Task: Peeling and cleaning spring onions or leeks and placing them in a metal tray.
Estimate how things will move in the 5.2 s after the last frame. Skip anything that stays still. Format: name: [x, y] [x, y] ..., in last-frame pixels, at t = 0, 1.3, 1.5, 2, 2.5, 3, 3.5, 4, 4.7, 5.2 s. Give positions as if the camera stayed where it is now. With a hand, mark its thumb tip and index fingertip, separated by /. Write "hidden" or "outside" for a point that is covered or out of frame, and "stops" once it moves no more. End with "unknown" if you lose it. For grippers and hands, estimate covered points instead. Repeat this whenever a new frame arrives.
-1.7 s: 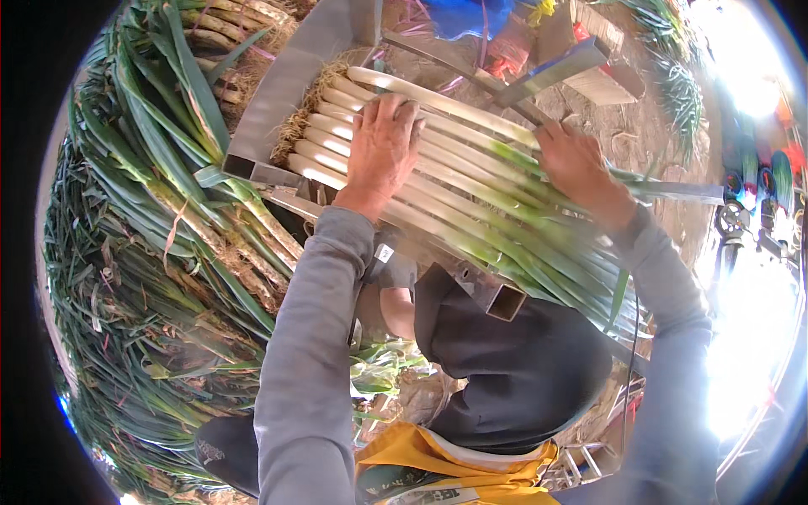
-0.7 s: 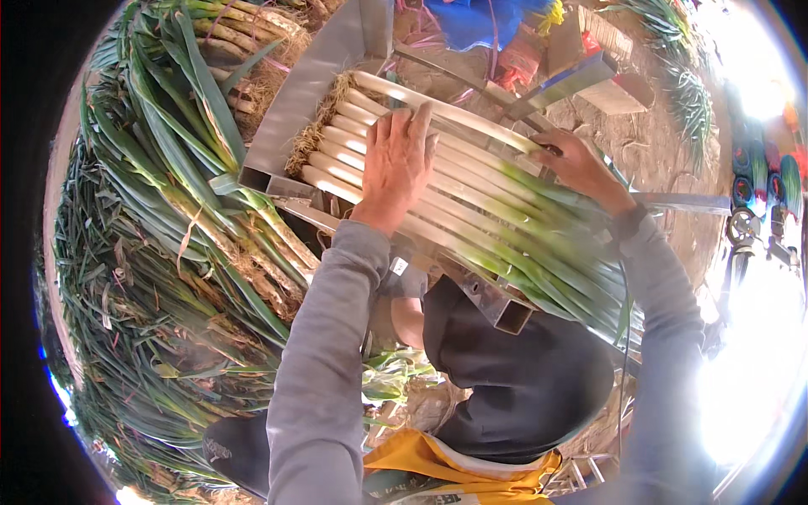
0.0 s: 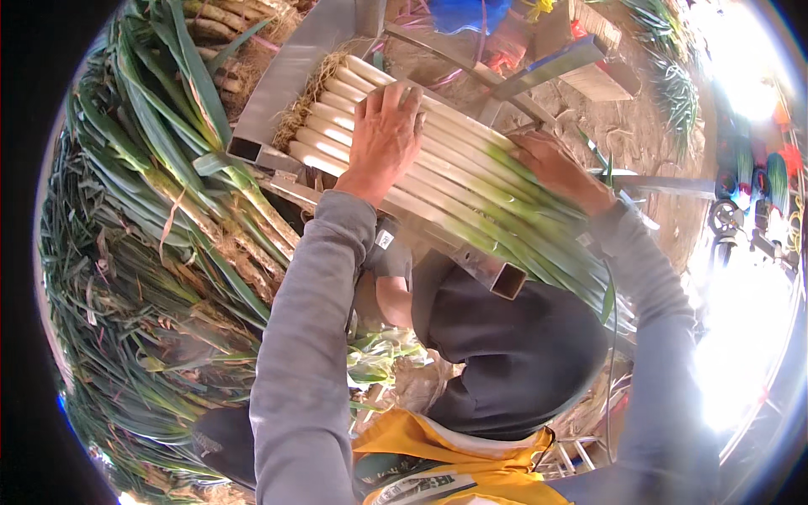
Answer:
peeled leek with white stalk: [486, 136] [496, 125] [485, 134] [504, 135] [500, 129] [509, 131] [511, 146] stops
right hand: [511, 154]/[506, 139] [538, 148]/[536, 134] [523, 155]/[520, 144] [541, 179]/[538, 160] [540, 185]/[540, 166] [536, 170]/[540, 142] [534, 170]/[539, 156] [593, 184]/[584, 172] [607, 206]/[597, 189] [567, 162]/[558, 155]

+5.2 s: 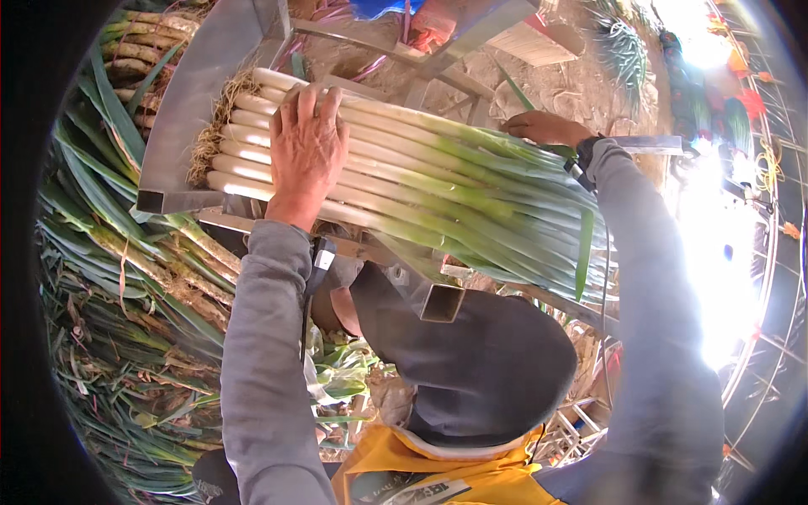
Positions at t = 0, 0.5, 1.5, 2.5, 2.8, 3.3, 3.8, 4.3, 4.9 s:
long leek with green leaves and roots: hidden hidden hidden hidden [170, 345] [155, 386] [154, 497] hidden outside
left hand: [336, 117]/[337, 87] [335, 114]/[337, 86] [348, 128]/[339, 98] outside outside outside/[164, 502] [149, 501]/[138, 482] unknown
right hand: [514, 133]/[503, 127] [571, 169]/[569, 162] [493, 149]/[487, 129] [190, 362]/[195, 350] [226, 362]/[226, 340] [222, 404]/[218, 382] [251, 482]/[222, 471] outside [224, 474]/[208, 459]

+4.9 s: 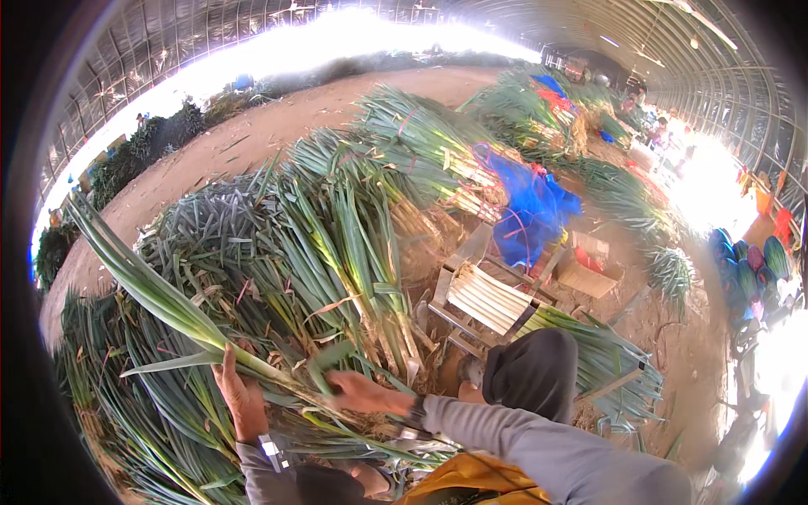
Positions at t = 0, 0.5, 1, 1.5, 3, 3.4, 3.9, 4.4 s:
long leek with green leaves and roots: [234, 353] [278, 344] [262, 341] [236, 354] [256, 343] [234, 356] [264, 344] [243, 348]
left hand: [229, 345]/[223, 336] [285, 347]/[265, 330] [260, 337]/[263, 326] [230, 332]/[227, 321] [246, 332]/[244, 322] [222, 340]/[217, 329] [251, 338]/[247, 319] [239, 347]/[234, 327]
right hand: [333, 400]/[330, 388] [309, 381]/[299, 361] [296, 355]/[295, 350] [391, 418]/[387, 418] [282, 366]/[279, 352] [390, 433]/[382, 421] [299, 378]/[293, 360] [307, 396]/[300, 381]

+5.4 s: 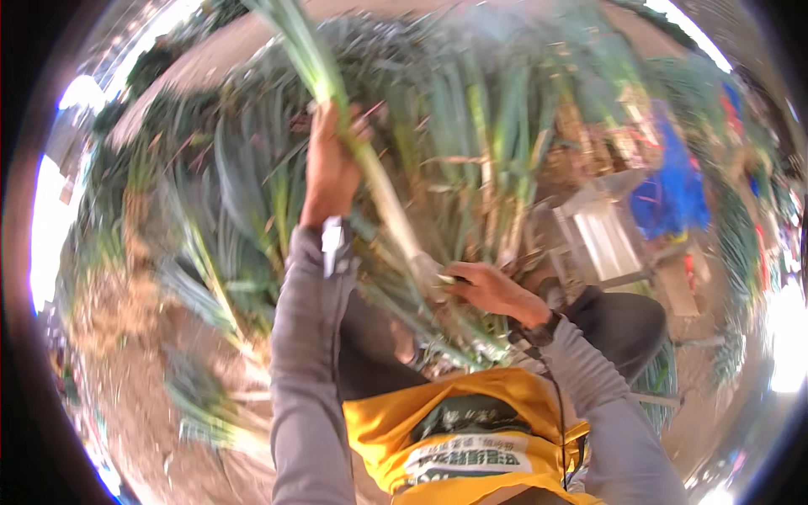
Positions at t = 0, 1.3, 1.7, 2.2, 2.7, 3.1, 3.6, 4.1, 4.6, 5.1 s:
long leek with green leaves and roots: [347, 126] [379, 146] [363, 155] [327, 152] [307, 171] [304, 176] [294, 142] [342, 136] [358, 140] [317, 137]
left hand: [332, 103]/[341, 98] [386, 124]/[375, 110] [359, 116]/[344, 108] [310, 116]/[308, 112] [272, 144]/[282, 145] [274, 155]/[282, 157] [268, 129]/[272, 125] [349, 155]/[343, 117] [355, 129]/[356, 119] [314, 119]/[310, 116]
right hand: [450, 286]/[442, 280] [430, 209]/[429, 205] [439, 249]/[444, 249] [457, 273]/[459, 262] [453, 255]/[435, 258] [463, 321]/[462, 322] [504, 292]/[507, 293] [424, 214]/[421, 204] [416, 223]/[424, 217] [420, 271]/[426, 262]

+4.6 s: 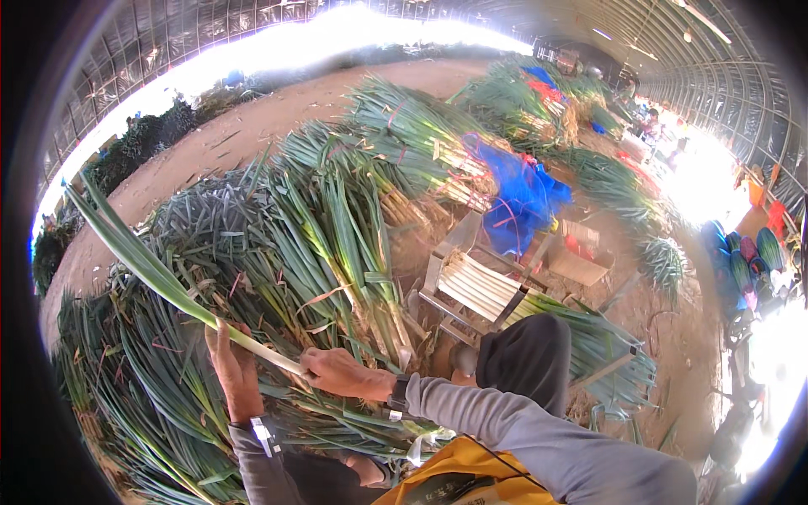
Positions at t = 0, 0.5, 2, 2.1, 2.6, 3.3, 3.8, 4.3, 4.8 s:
long leek with green leaves and roots: [227, 331] [197, 341] [205, 355] [204, 355] [212, 352] [201, 364] [217, 325] [386, 298] [444, 253]
left hand: [220, 323]/[218, 313] [188, 326]/[185, 322] [178, 342]/[173, 341] [181, 341]/[175, 340] [178, 338]/[180, 337] [168, 344]/[170, 330] [182, 327]/[186, 318] [349, 301]/[364, 291] [398, 277]/[408, 271]
right hand: [304, 375]/[308, 368] [329, 411]/[328, 402] [341, 378]/[334, 364] [344, 378]/[336, 364] [344, 378]/[345, 373] [378, 381]/[373, 368] [387, 402]/[385, 391] [400, 297]/[378, 292] [444, 261]/[434, 249]

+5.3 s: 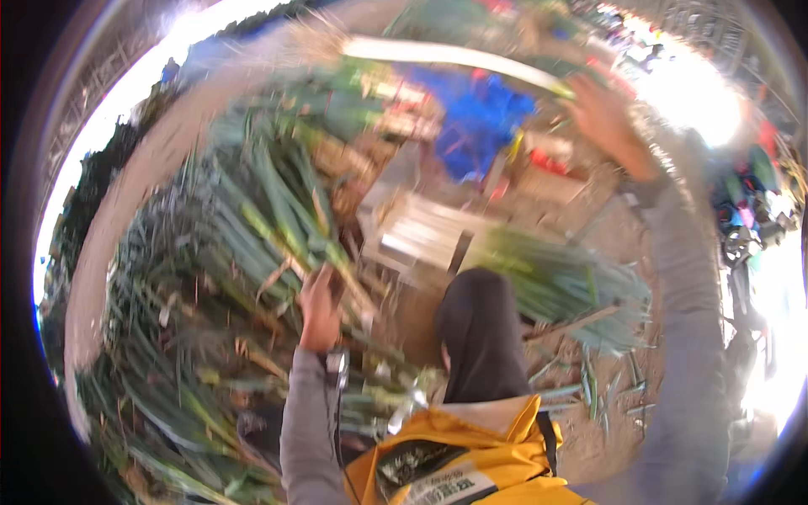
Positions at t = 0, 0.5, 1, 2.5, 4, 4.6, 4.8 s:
long leek with green leaves and roots: [555, 86] [513, 212] [487, 223] hidden hidden hidden hidden
unpeeled leek with dry outer leaf: hidden hidden hidden hidden [210, 352] [225, 393] [225, 393]
left hand: [320, 270]/[324, 269] [413, 238]/[408, 227] [433, 218]/[430, 208] [204, 361]/[210, 350] [167, 401]/[172, 391] [169, 418]/[174, 403] [172, 415]/[179, 401]
right hand: [557, 100]/[561, 86] [532, 218]/[530, 216] [508, 226]/[504, 223] [345, 232]/[347, 224] [261, 358]/[269, 359] [282, 371]/[287, 364] [292, 365]/[297, 355]

